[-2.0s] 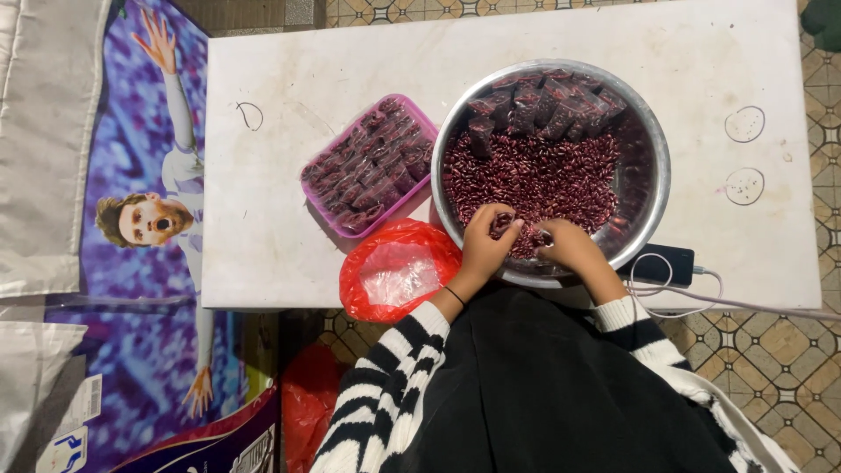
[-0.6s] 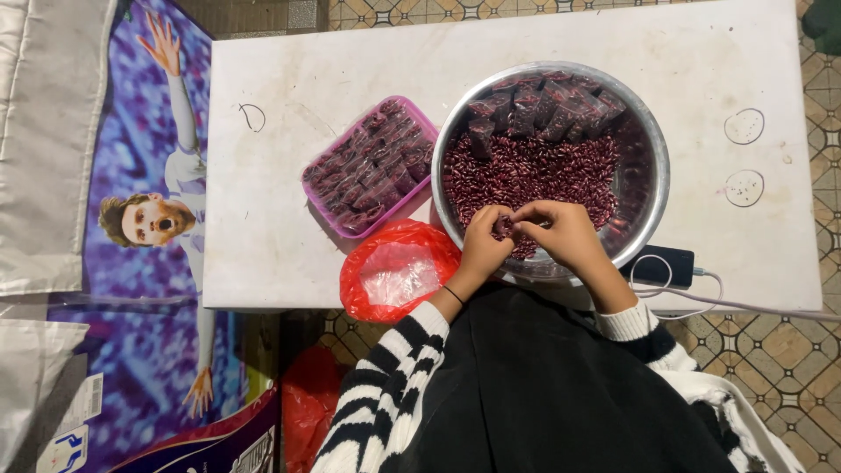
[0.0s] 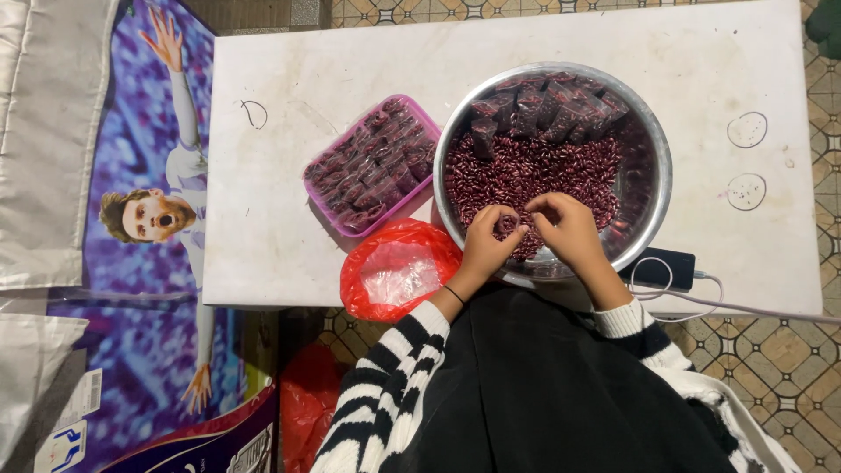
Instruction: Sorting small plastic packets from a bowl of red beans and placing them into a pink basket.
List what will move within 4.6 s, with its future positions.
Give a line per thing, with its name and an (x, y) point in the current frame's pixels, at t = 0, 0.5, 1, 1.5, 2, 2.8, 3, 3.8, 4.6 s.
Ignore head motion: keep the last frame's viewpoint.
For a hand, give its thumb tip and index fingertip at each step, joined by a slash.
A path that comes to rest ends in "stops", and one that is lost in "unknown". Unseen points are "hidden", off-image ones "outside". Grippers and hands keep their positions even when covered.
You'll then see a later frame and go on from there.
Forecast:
small clear plastic packet of red beans: (506, 227) (508, 226) (507, 228) (510, 230) (508, 224) (507, 142) (499, 137) (484, 145) (484, 145)
left hand: (523, 230)/(516, 217) (528, 228)/(518, 217) (528, 227)/(517, 216) (523, 231)/(518, 219) (516, 230)/(514, 215) (516, 225)/(516, 206) (515, 227)/(520, 212) (387, 257)/(398, 253) (390, 268)/(385, 268)
right hand: (535, 217)/(528, 208) (552, 266)/(554, 254) (548, 266)/(552, 254) (526, 232)/(521, 221) (517, 224)/(515, 217) (517, 133)/(517, 128) (510, 135)/(508, 127) (443, 258)/(434, 255) (440, 283)/(438, 277)

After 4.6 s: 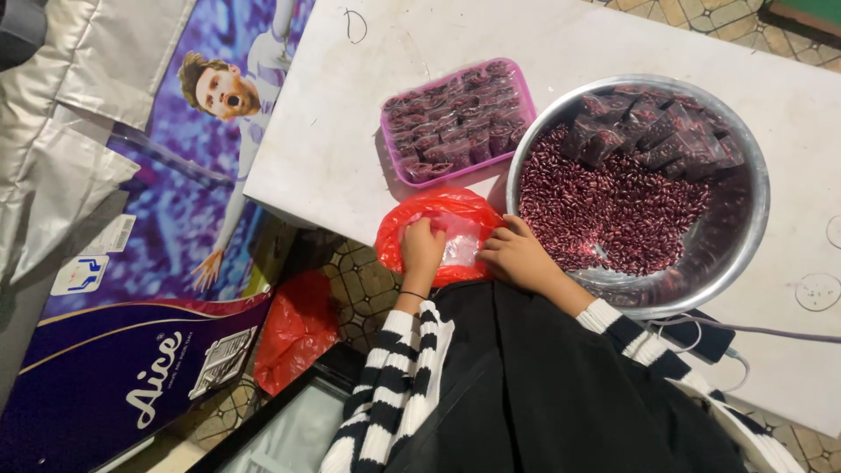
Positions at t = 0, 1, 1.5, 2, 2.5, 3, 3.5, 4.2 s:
small clear plastic packet of red beans: hidden hidden hidden (440, 231) (449, 221) (549, 215) (593, 222) (620, 243)
left hand: (440, 229)/(434, 228) (426, 220)/(428, 219) (418, 240)/(426, 223) (434, 230)/(439, 220) (455, 218)/(449, 203) (559, 214)/(556, 198) (588, 234)/(592, 220) (609, 250)/(617, 239)
right hand: (484, 262)/(483, 256) (488, 266)/(484, 256) (452, 268)/(442, 249) (463, 251)/(438, 240) (450, 240)/(451, 217) (529, 237)/(545, 222) (582, 230)/(579, 229) (610, 245)/(603, 251)

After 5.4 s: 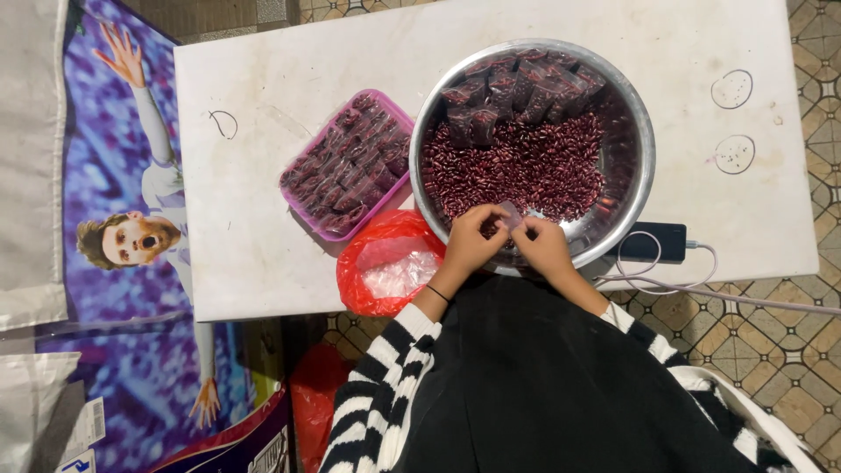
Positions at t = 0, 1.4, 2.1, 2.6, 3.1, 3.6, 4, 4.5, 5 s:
small clear plastic packet of red beans: (509, 218) (507, 235) (497, 223) stops
left hand: (503, 224)/(509, 214) (518, 254)/(515, 225) (514, 235)/(508, 211) stops
right hand: (511, 229)/(516, 237) (515, 233)/(521, 209) (573, 196)/(591, 160) (534, 246)/(530, 232) (522, 220)/(518, 209) (531, 223)/(510, 212) (532, 208)/(528, 185) (531, 240)/(529, 225) (526, 220)/(525, 206)

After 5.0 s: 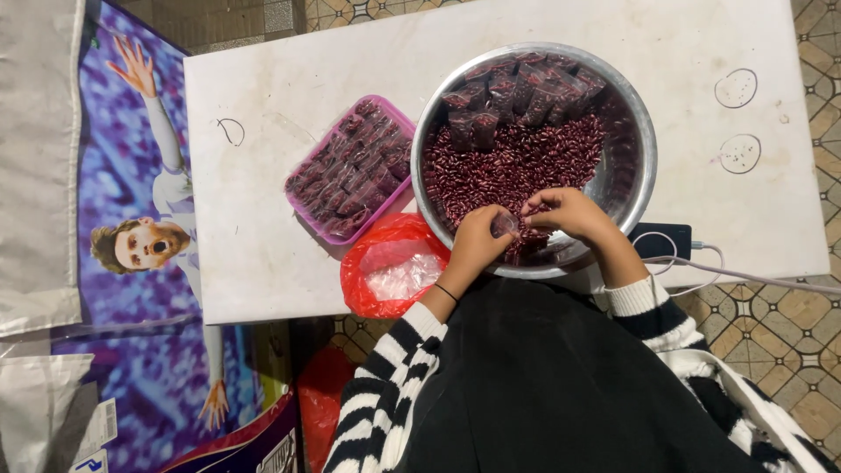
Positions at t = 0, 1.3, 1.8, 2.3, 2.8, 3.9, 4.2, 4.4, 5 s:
right hand: (528, 221)/(528, 206) (547, 221)/(550, 195) (526, 255)/(527, 239) (522, 223)/(521, 214) (527, 220)/(509, 216) (525, 240)/(527, 232) (524, 216)/(521, 205) (526, 211)/(515, 206) (529, 224)/(510, 212)

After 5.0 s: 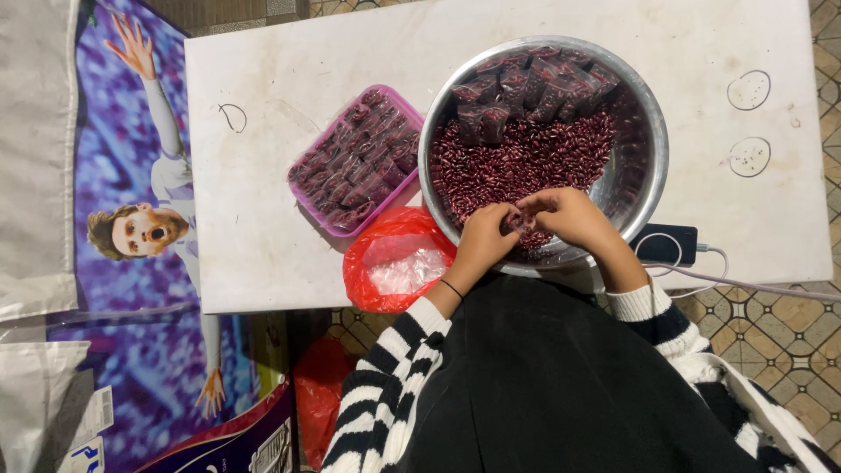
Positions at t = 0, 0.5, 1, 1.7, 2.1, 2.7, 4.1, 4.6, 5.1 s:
small clear plastic packet of red beans: (515, 222) (488, 209) (490, 210) (494, 218) (498, 216) (504, 230) (506, 218) (505, 218) (509, 186)
left hand: (518, 234)/(519, 214) (511, 206)/(503, 192) (509, 203)/(503, 189) (508, 202)/(504, 192) (522, 218)/(509, 196) (519, 223)/(506, 227) (508, 225)/(510, 211) (509, 224)/(506, 211) (507, 208)/(483, 173)
right hand: (537, 223)/(518, 210) (547, 223)/(548, 195) (517, 235)/(521, 218) (507, 233)/(503, 235) (506, 245)/(495, 237) (512, 225)/(511, 218) (513, 223)/(501, 202) (502, 233)/(495, 204) (530, 194)/(519, 170)

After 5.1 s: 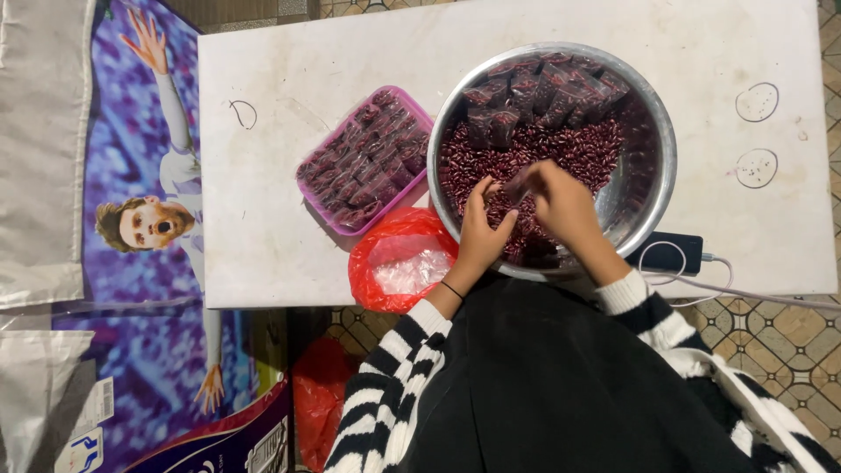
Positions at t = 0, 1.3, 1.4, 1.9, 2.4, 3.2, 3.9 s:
small clear plastic packet of red beans: (515, 191) (533, 119) stops
left hand: (512, 212)/(490, 177) (456, 218)/(466, 215) (426, 225)/(435, 225) (407, 266)/(393, 261) (407, 266)/(394, 259) (389, 268)/(378, 247) (398, 263)/(390, 244)
right hand: (536, 199)/(526, 175) (504, 185)/(490, 160) (486, 211)/(467, 191) (434, 271)/(430, 268) (437, 277)/(431, 272) (435, 271)/(421, 267) (419, 291)/(409, 259)

